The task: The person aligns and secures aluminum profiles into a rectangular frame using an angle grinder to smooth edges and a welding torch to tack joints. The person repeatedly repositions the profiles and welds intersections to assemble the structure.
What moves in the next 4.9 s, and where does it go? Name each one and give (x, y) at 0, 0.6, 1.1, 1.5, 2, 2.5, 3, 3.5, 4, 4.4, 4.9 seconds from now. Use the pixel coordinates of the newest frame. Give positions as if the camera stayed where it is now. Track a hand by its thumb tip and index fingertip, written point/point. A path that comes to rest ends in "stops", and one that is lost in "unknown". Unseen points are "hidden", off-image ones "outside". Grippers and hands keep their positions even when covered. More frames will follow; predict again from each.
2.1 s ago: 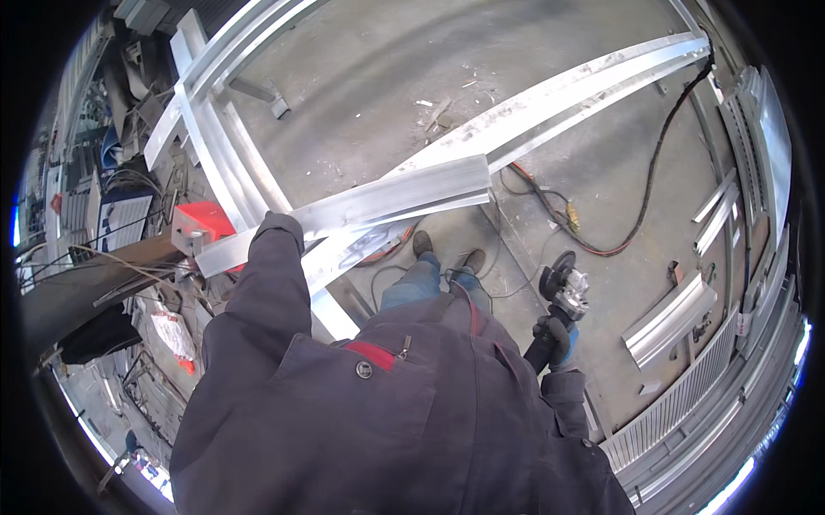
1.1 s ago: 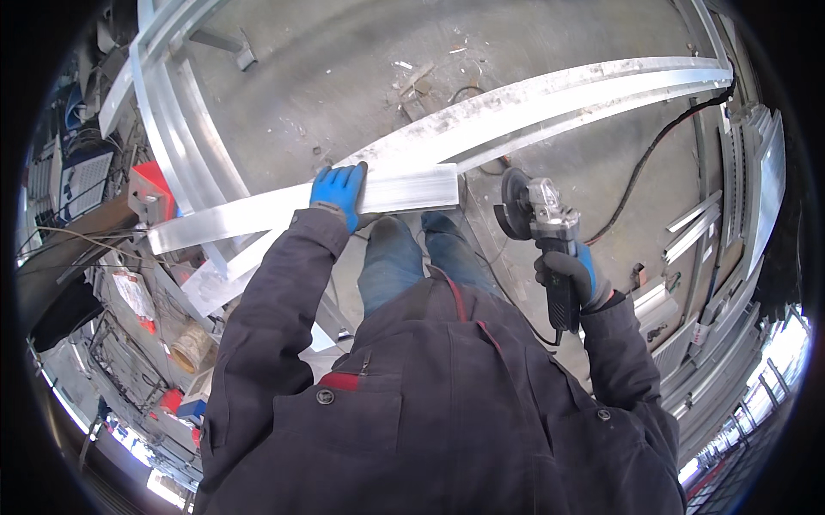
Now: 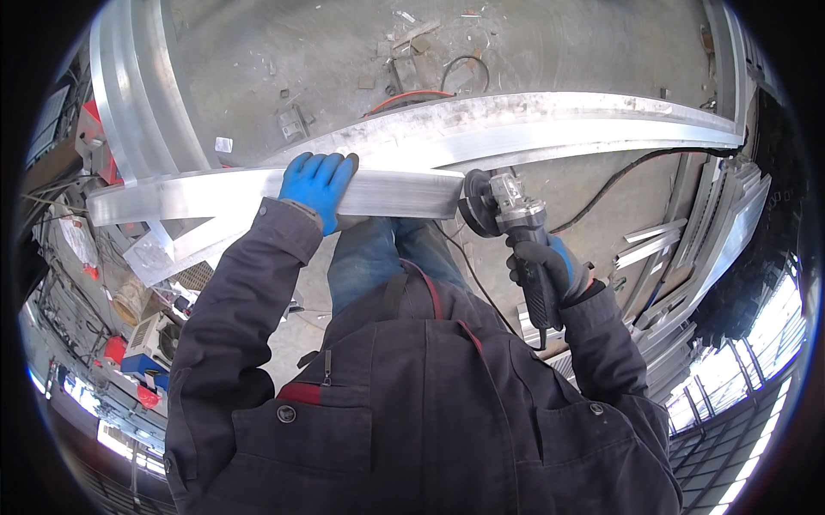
angle grinder: (523, 238) (524, 235) (524, 234) (526, 234) (526, 233) (538, 254) (576, 288) (590, 308) (550, 341) (524, 314) (434, 246)
short aluminum profile: (271, 193) (269, 191) (268, 190) (269, 191) (269, 187) (265, 188) (280, 181) (296, 166) stops
left hand: (356, 217)/(352, 155) (355, 216)/(352, 156) (355, 216)/(351, 157) (356, 216)/(350, 156) (357, 216)/(351, 155) (357, 213)/(348, 151) (390, 223)/(395, 169) (519, 346)/(553, 326) (489, 364)/(489, 329) (486, 354)/(468, 338) (402, 294)/(399, 273)
right hand: (523, 248)/(511, 241) (523, 244)/(508, 238) (523, 243)/(508, 239) (524, 241)/(509, 239) (522, 242)/(507, 239) (534, 259)/(516, 257) (574, 292)/(553, 275) (590, 291)/(575, 283) (552, 334)/(538, 316) (518, 318)/(501, 300) (420, 257)/(427, 250)

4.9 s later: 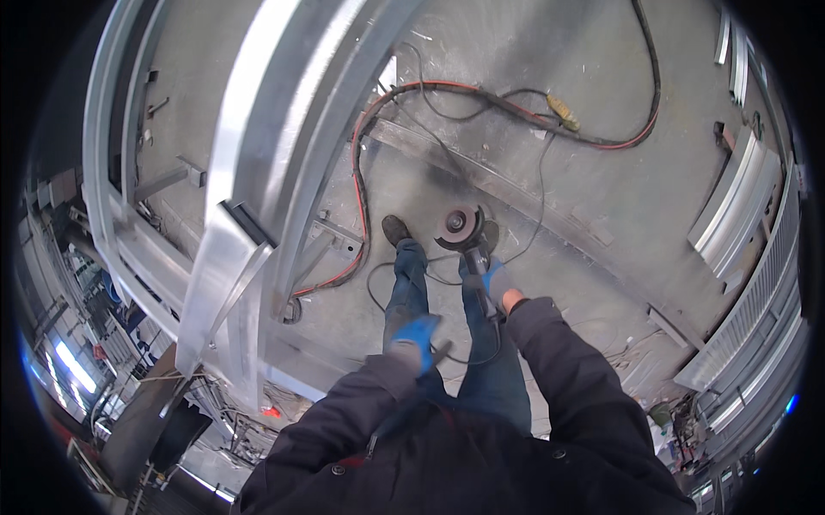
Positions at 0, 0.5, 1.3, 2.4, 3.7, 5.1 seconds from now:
angle grinder: (474, 255) (425, 178) (407, 226) stops
short aluminum profile: (213, 277) (213, 277) (213, 277) (204, 322) (196, 336) (178, 261)
short aluminum profile: (237, 286) (237, 286) (237, 286) (237, 286) (237, 286) (165, 288)
left hand: (447, 344)/(435, 317) (401, 313)/(394, 298) (400, 315)/(394, 300) (354, 373)/(358, 361) (195, 366)/(158, 331) (169, 378)/(169, 373)
right hand: (468, 279)/(483, 262) (429, 202)/(437, 186) (448, 208)/(456, 197) (246, 292)/(187, 233) (274, 420)/(169, 355) (306, 380)/(266, 306)

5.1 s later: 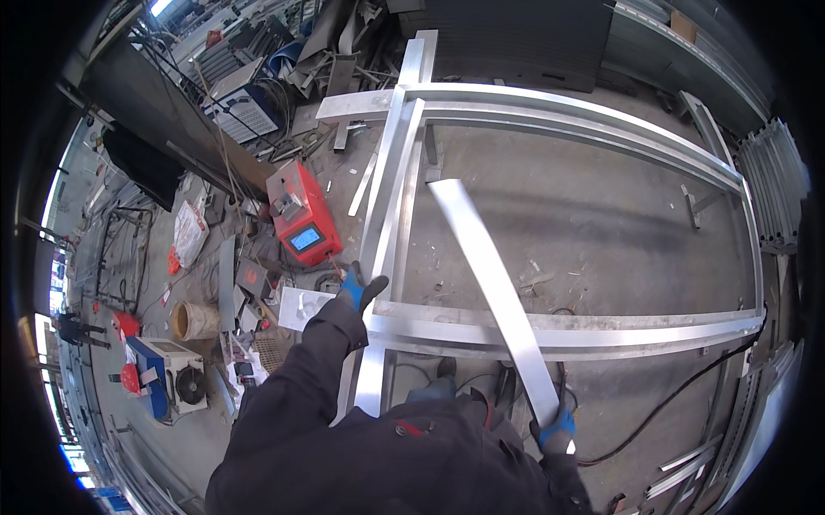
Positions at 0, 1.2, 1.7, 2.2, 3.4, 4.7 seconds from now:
short aluminum profile: (504, 294) (549, 332) (543, 332) (544, 324) (536, 328) (584, 403)
short aluminum profile: (391, 206) (408, 191) (400, 227) (400, 217) (396, 221) (403, 190)
left hand: (384, 279)/(362, 259) (425, 189)/(393, 187) (417, 195)/(393, 185) (416, 240)/(391, 217) (414, 228)/(389, 207) (594, 442)/(587, 439)
right hand: (531, 424)/(563, 399) (519, 474)/(554, 467) (513, 476)/(549, 467) (514, 467)/(546, 458) (507, 468)/(544, 456) outside/(561, 514)

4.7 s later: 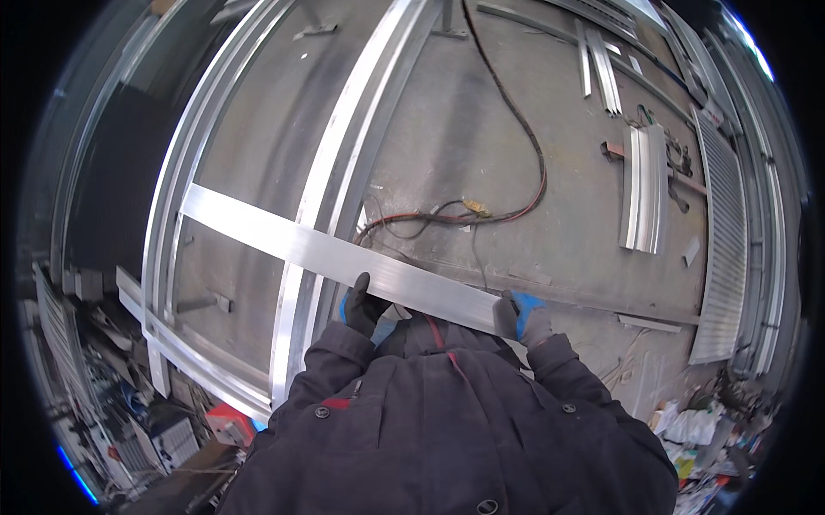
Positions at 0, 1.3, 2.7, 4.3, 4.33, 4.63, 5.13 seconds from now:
short aluminum profile: (346, 261) (402, 8) outside outside outside outside outside
left hand: (364, 272)/(380, 267) (435, 11)/(441, 21) outside outside stops
right hand: (505, 306)/(509, 292) (515, 57)/(517, 69) outside outside stops

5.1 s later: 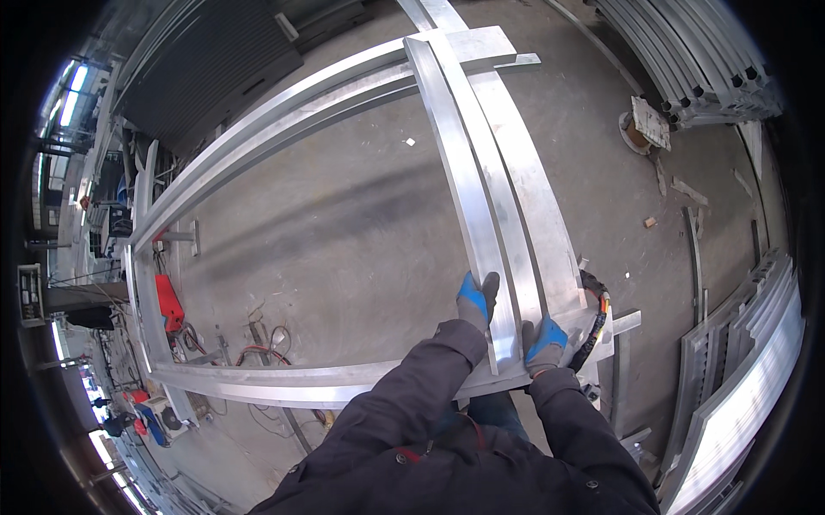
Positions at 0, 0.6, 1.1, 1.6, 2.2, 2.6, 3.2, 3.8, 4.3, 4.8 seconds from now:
short aluminum profile: (469, 197) (468, 199) (480, 244) (485, 251) (482, 244) (468, 193) (481, 232) (490, 254) stops
left hand: (496, 273)/(492, 279) (496, 273)/(490, 277) (495, 273)/(482, 268) (498, 272)/(491, 272) (496, 272)/(485, 271) (483, 276)/(485, 286) (505, 272)/(485, 268) (507, 275)/(503, 260) (505, 274)/(498, 255) (506, 274)/(500, 262)

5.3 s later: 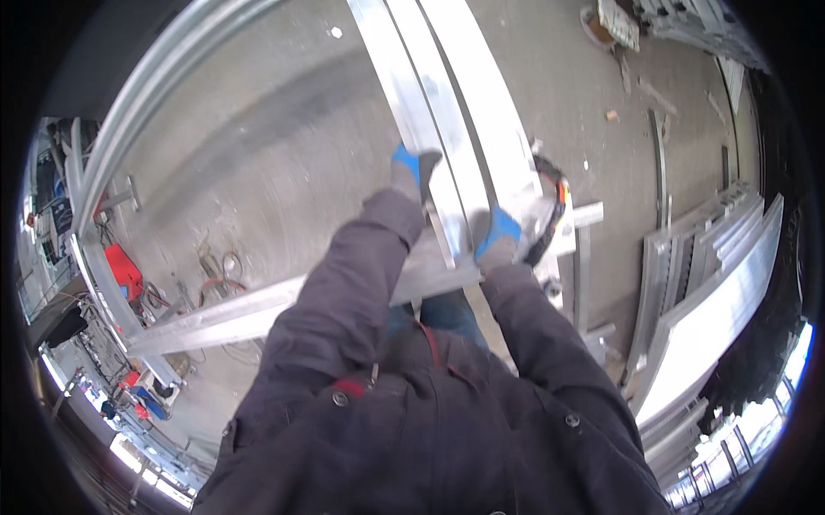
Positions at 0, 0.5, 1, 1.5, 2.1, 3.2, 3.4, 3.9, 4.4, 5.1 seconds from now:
short aluminum profile: (410, 113) (388, 59) (393, 56) (393, 58) (391, 60) (412, 117) (415, 125) (415, 125) (391, 64) (413, 122)
left hand: (438, 149)/(438, 146) (424, 106)/(413, 105) (422, 111)/(413, 117) (423, 111)/(408, 120) (421, 112)/(402, 119) (434, 142)/(410, 143) (431, 138)/(409, 141) (435, 145)/(412, 148) (432, 142)/(408, 144) (401, 252)/(395, 237)
right hand: (484, 226)/(491, 202) (481, 225)/(493, 202) (478, 217)/(489, 198) (477, 223)/(489, 201) (478, 222)/(490, 204) (481, 219)/(492, 199) (481, 218)/(491, 198) (480, 221)/(490, 201) (477, 222)/(490, 202) (536, 189)/(536, 174)

